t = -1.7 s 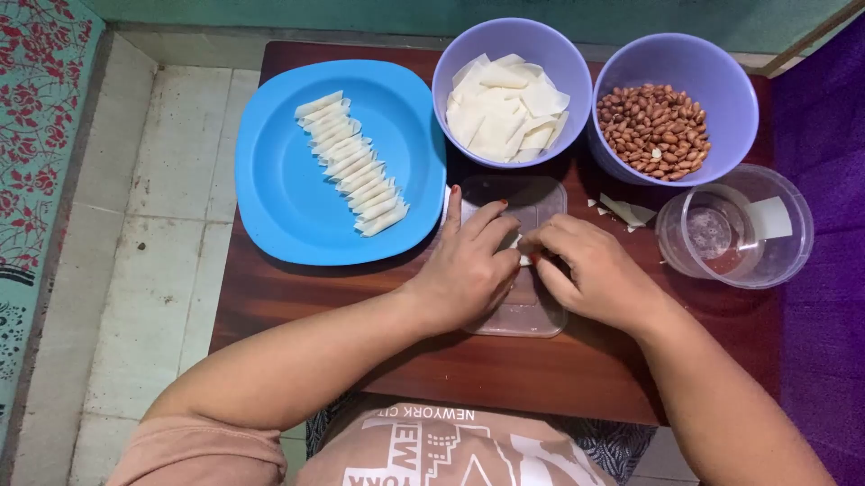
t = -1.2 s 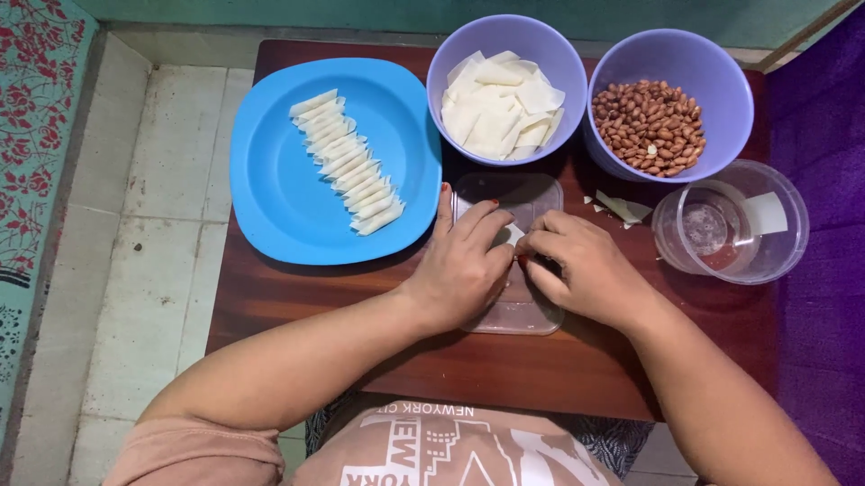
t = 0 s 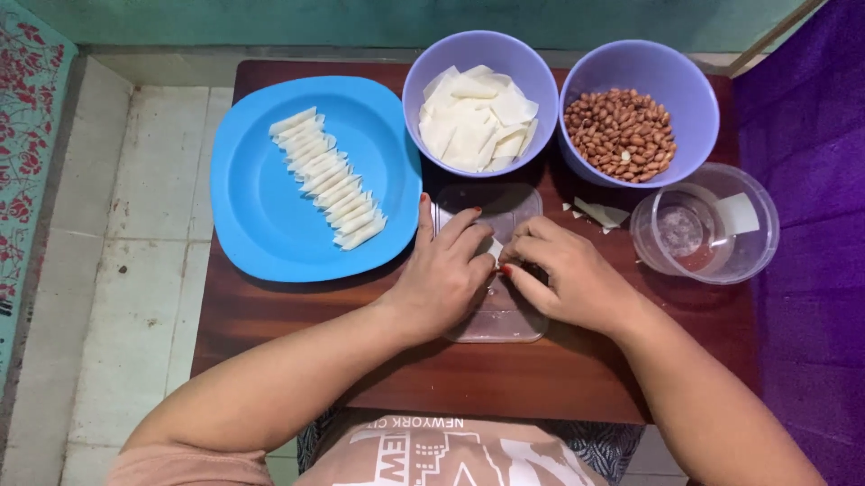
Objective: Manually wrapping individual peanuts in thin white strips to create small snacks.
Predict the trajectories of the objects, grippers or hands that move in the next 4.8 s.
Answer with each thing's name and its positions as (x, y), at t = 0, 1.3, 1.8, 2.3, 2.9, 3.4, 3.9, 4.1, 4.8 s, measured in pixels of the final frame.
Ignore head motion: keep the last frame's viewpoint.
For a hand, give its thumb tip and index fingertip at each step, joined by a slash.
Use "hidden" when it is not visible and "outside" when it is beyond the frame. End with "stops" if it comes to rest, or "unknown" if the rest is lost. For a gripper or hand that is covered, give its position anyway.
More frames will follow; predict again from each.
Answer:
thin white wrapper rolled into a snack: (496, 255) (492, 253) (490, 251) (491, 253) (505, 269) (507, 279) stops
left hand: (493, 262)/(487, 255) (489, 260)/(485, 252) (492, 256)/(487, 248) (492, 253)/(486, 245) (485, 276)/(488, 259) (484, 281)/(489, 271) stops
right hand: (511, 271)/(513, 263) (505, 266)/(506, 257) (503, 266)/(504, 254) (502, 260)/(504, 252) (662, 242)/(632, 220) (717, 227)/(699, 200) (732, 221)/(708, 195) (734, 224)/(710, 192) (723, 229)/(698, 205)

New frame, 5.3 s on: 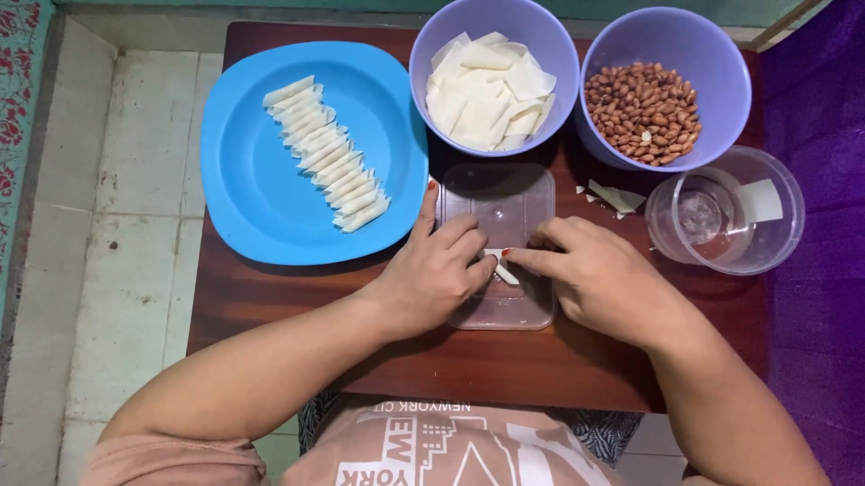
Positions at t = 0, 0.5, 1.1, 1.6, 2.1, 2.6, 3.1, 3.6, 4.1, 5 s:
thin white wrapper rolled into a snack: (501, 267) (501, 269) (501, 271) (504, 270) (503, 259) (502, 254) (502, 252) (514, 249) (518, 264) (516, 265)
left hand: (482, 271)/(490, 251) (481, 270)/(488, 252) (482, 271)/(488, 255) (489, 268)/(487, 256) (492, 251)/(493, 246) (501, 251)/(496, 246) (500, 246)/(497, 235) (501, 255)/(495, 249) (493, 274)/(498, 277) (493, 269)/(493, 281)
right hand: (552, 280)/(510, 254) (541, 278)/(508, 252) (553, 285)/(513, 259) (555, 268)/(527, 248) (508, 275)/(515, 261) (512, 261)/(518, 250) (510, 258)/(514, 246) (510, 272)/(510, 240) (507, 274)/(510, 266) (507, 273)/(503, 263)

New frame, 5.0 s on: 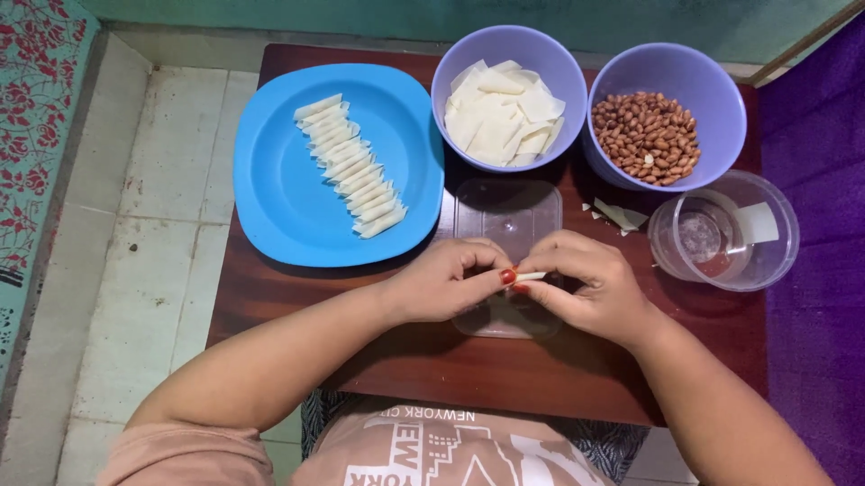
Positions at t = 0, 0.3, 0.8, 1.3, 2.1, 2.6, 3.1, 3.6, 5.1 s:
left hand: (505, 280)/(505, 292) (509, 277)/(523, 246) (507, 283)/(523, 237) (501, 275)/(526, 231) (506, 270)/(524, 225) (506, 263)/(540, 244) (504, 270)/(543, 261) (506, 271)/(534, 238) (367, 212)/(388, 170)
right hand: (519, 284)/(515, 274) (520, 276)/(520, 272) (521, 272)/(520, 267) (523, 275)/(515, 263) (528, 272)/(525, 269) (528, 272)/(524, 271) (531, 276)/(522, 260) (529, 272)/(521, 257) (523, 266)/(523, 258)

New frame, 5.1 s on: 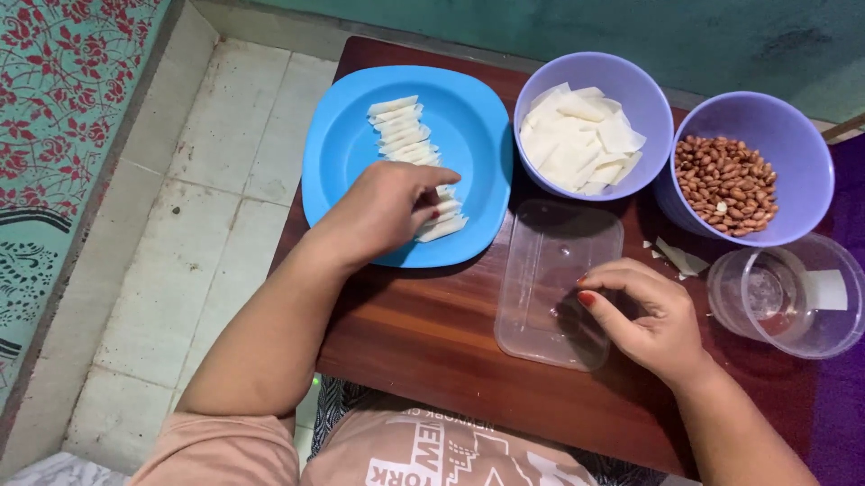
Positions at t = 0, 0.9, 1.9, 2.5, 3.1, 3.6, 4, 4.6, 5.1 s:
thin white wrapper sheet: hidden hidden hidden (575, 128) (584, 283) (571, 281) (562, 282) (554, 276) (560, 286)
left hand: (431, 217)/(459, 179) (429, 209)/(456, 181) (542, 161)/(555, 152) (568, 126)/(567, 122) (573, 289)/(593, 254) (549, 269)/(557, 265) (539, 258)/(555, 255) (539, 283)/(539, 285) (542, 283)/(559, 274)
right hand: (580, 294)/(580, 286) (577, 297)/(573, 296) (566, 307)/(560, 303) (571, 312)/(568, 306) (591, 296)/(609, 238) (584, 294)/(589, 263) (581, 292)/(567, 289) (564, 299)/(559, 284) (572, 294)/(573, 274)

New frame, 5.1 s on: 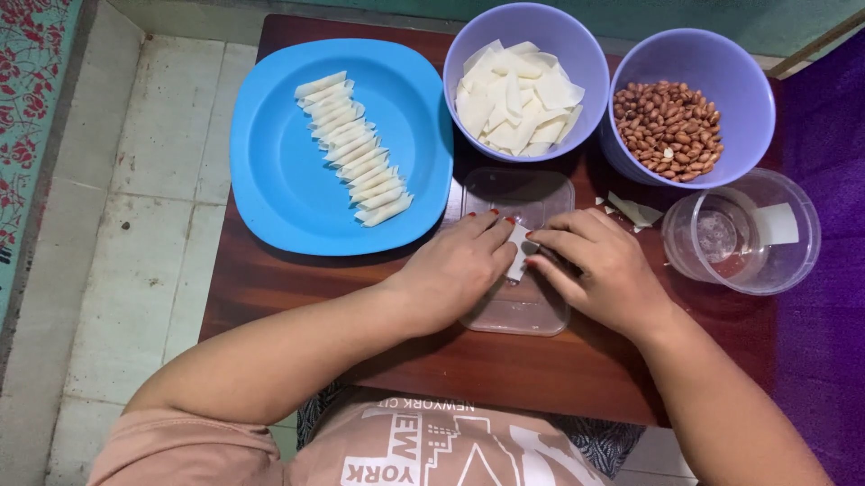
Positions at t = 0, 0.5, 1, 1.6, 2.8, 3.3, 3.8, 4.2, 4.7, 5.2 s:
thin white wrapper sheet: (518, 251) (520, 248) (524, 233) (530, 250) (530, 250) (530, 250) (530, 250) (530, 250) (530, 250) (521, 241)
single peanut: hidden hidden hidden hidden hidden hidden hidden (645, 139) (595, 217) (517, 266)
left hand: (499, 250)/(515, 239) (498, 255)/(519, 238) (515, 283)/(531, 251) (528, 300)/(532, 275) (514, 290)/(519, 268) (513, 290)/(516, 268) (514, 288)/(513, 267) (513, 290)/(511, 271) (508, 283)/(510, 257) (504, 267)/(514, 253)
right hand: (532, 257)/(531, 237) (522, 272)/(533, 243) (652, 223)/(648, 201) (665, 178)/(696, 98) (716, 54)/(704, 116) (684, 150)/(673, 131) (669, 156)/(664, 143) (673, 148)/(666, 134) (613, 222)/(605, 219) (533, 261)/(521, 261)

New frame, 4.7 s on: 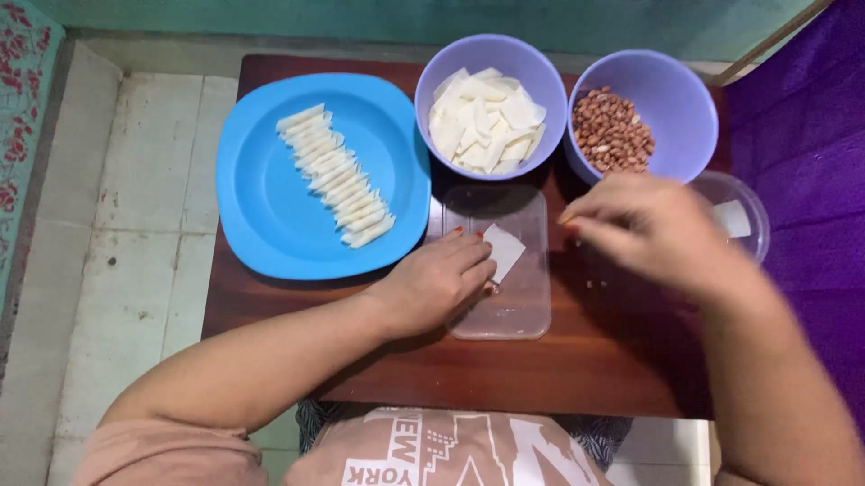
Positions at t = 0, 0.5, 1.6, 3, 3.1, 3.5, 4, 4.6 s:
single peanut: (564, 221) (497, 273) hidden hidden hidden hidden hidden hidden
right hand: (580, 226)/(573, 223) (511, 268)/(500, 268) (511, 273)/(503, 273) (518, 280)/(509, 275) (517, 276)/(511, 273) (515, 274)/(511, 266) stops

